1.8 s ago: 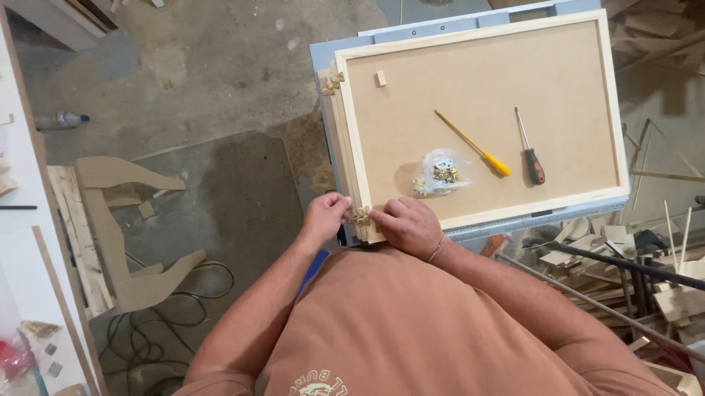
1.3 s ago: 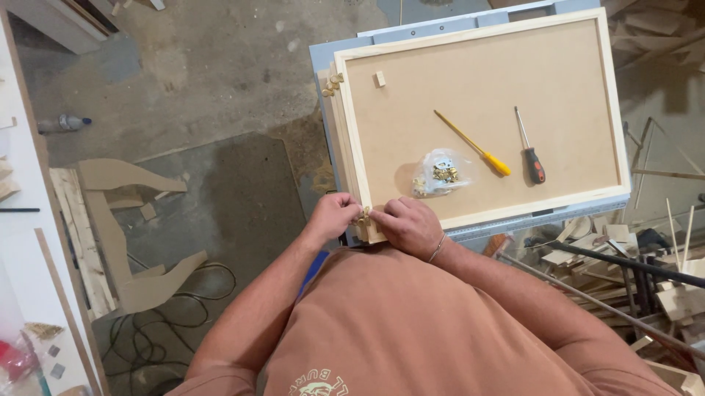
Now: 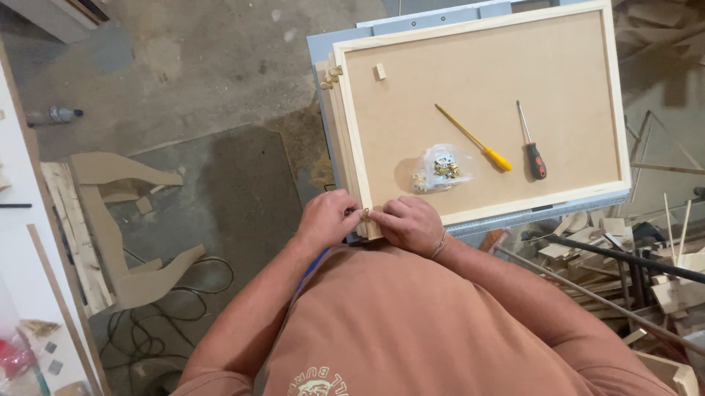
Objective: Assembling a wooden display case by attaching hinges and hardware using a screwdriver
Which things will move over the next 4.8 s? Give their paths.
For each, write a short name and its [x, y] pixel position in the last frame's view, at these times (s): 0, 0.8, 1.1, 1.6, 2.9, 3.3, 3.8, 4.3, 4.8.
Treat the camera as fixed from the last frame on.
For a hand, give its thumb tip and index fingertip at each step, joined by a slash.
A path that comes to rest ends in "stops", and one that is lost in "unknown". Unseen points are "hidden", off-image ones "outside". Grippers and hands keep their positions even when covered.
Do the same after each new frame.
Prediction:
right hand: [381, 220]/[374, 217] [379, 220]/[376, 218] [381, 220]/[377, 218] [380, 223]/[377, 222] [380, 227]/[382, 225] [380, 228]/[380, 224] [379, 225]/[370, 220] [377, 226]/[370, 219] [377, 230]/[383, 228]

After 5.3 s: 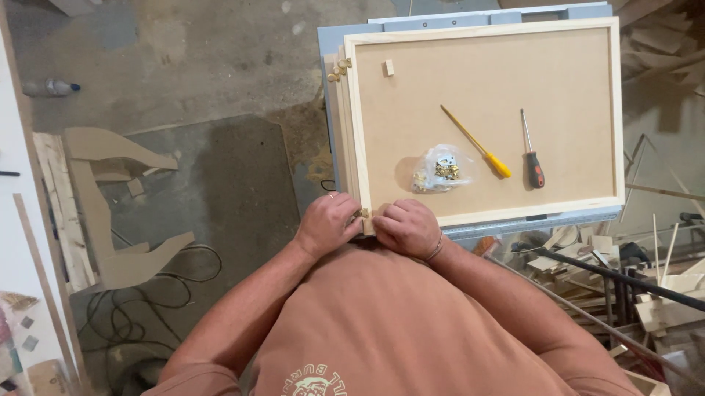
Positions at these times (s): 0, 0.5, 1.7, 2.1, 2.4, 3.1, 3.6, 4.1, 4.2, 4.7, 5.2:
black and red screwdriver: [532, 152] [532, 152] [532, 152] [532, 152] [532, 152] [532, 152] [532, 152] [532, 152] [524, 147] [492, 155] [493, 159]
small brass hardware piece: [363, 212] [363, 212] [363, 211] [360, 211] [361, 212] [332, 219] [353, 261] [394, 211] [399, 185] [404, 62] hidden
left hand: [361, 218]/[357, 214] [363, 218]/[355, 215] [362, 217]/[356, 212] [361, 220]/[358, 206] [358, 225]/[357, 206] [334, 229]/[329, 221] [352, 272]/[350, 265] [389, 218]/[389, 211] [394, 193]/[393, 186] [406, 71]/[401, 65] [446, 102]/[430, 91]
right hand: [374, 226]/[374, 221] [373, 226]/[375, 221] [376, 222]/[368, 216] [377, 222]/[372, 216] [378, 222]/[370, 216] [375, 234]/[372, 221] [397, 236]/[393, 221] [506, 172]/[539, 142] [500, 173]/[524, 145] [490, 175]/[493, 158] [490, 180]/[494, 167]

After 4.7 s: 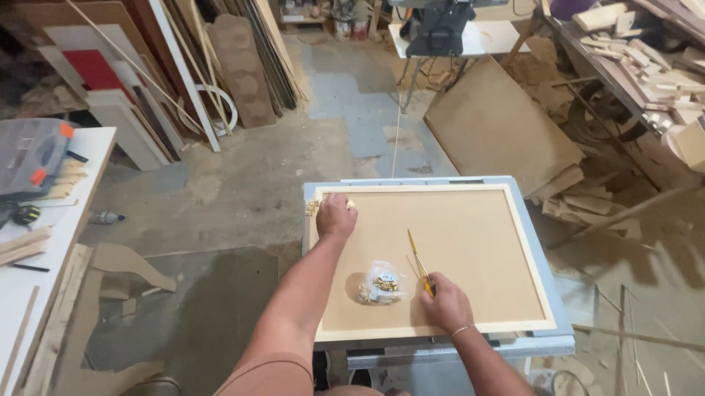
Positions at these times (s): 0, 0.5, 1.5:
left hand: [351, 210]/[349, 207] [375, 230]/[365, 223] [377, 289]/[371, 297]

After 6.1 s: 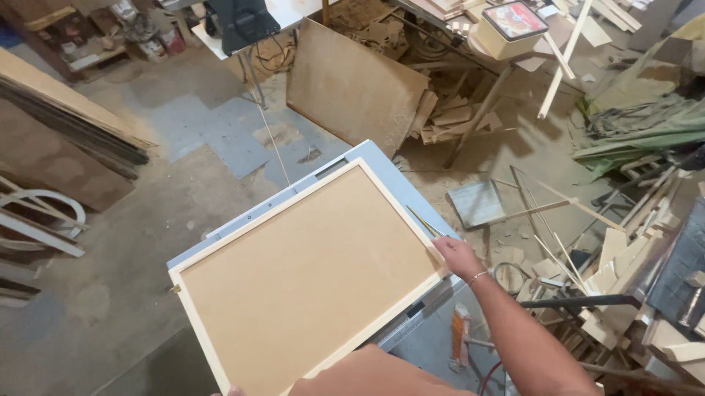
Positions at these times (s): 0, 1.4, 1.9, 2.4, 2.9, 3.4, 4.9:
wooden display case: [312, 288] [317, 279] [314, 283] [315, 295] [251, 299] [197, 287] [365, 312]
yellow screwdriver: [425, 224] hidden hidden [443, 248] stops
black and red screwdriver: [433, 230] hidden hidden [454, 248] stops
left hand: [245, 373]/[242, 389] [234, 388]/[220, 384] [226, 387]/outside [210, 366]/[222, 364] outside outside outside
right hand: [431, 241]/[431, 243] [424, 245]/[439, 264] [425, 243]/[442, 259] [428, 268]/[439, 279] [412, 301]/[413, 319] [411, 305]/[397, 301] [359, 354]/[358, 366]

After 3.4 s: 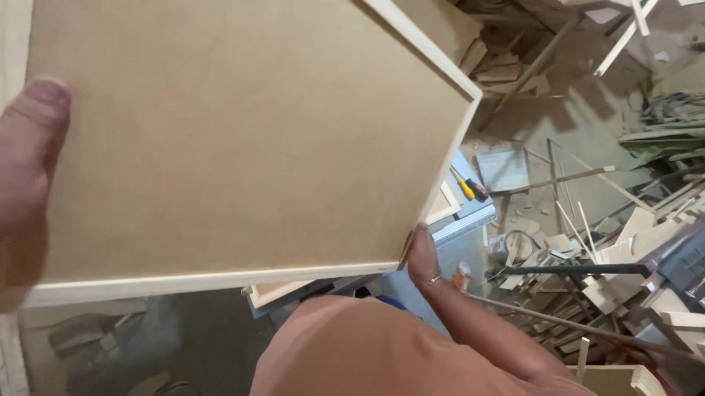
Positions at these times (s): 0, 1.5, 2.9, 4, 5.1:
wooden display case: [237, 143] [382, 206] [357, 207] [346, 291] [415, 355]
left hand: [57, 78]/[78, 69] [342, 257]/[299, 236] [332, 241]/[284, 216] [306, 259]/[250, 247] [225, 344]/[236, 320]
right hand: [424, 222]/[410, 222] [365, 267]/[361, 278] [359, 263]/[357, 270] [547, 133]/[589, 52] [625, 338]/[597, 351]

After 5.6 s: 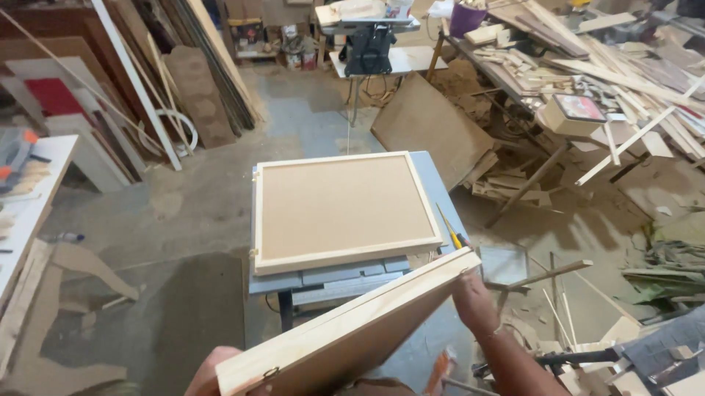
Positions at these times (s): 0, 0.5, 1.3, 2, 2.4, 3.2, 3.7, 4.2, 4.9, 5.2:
wooden display case: [358, 335] outside outside [292, 348] [357, 305] [338, 223] [344, 202] [344, 180] [347, 177] [343, 190]
left hand: [268, 379]/[253, 390] outside outside [200, 372]/[198, 357] [287, 324]/[265, 297] [271, 254]/[258, 236] [268, 231]/[260, 230] [255, 216]/[247, 214] [240, 159]/[223, 138] [241, 159]/[219, 135]
right hand: [458, 273]/[439, 264] [262, 354]/[267, 364] outside [303, 363]/[293, 335] [457, 290]/[442, 268] [398, 200]/[396, 185] [377, 179]/[380, 157] [357, 165]/[338, 123] [467, 117]/[482, 88] [446, 136]/[445, 112]

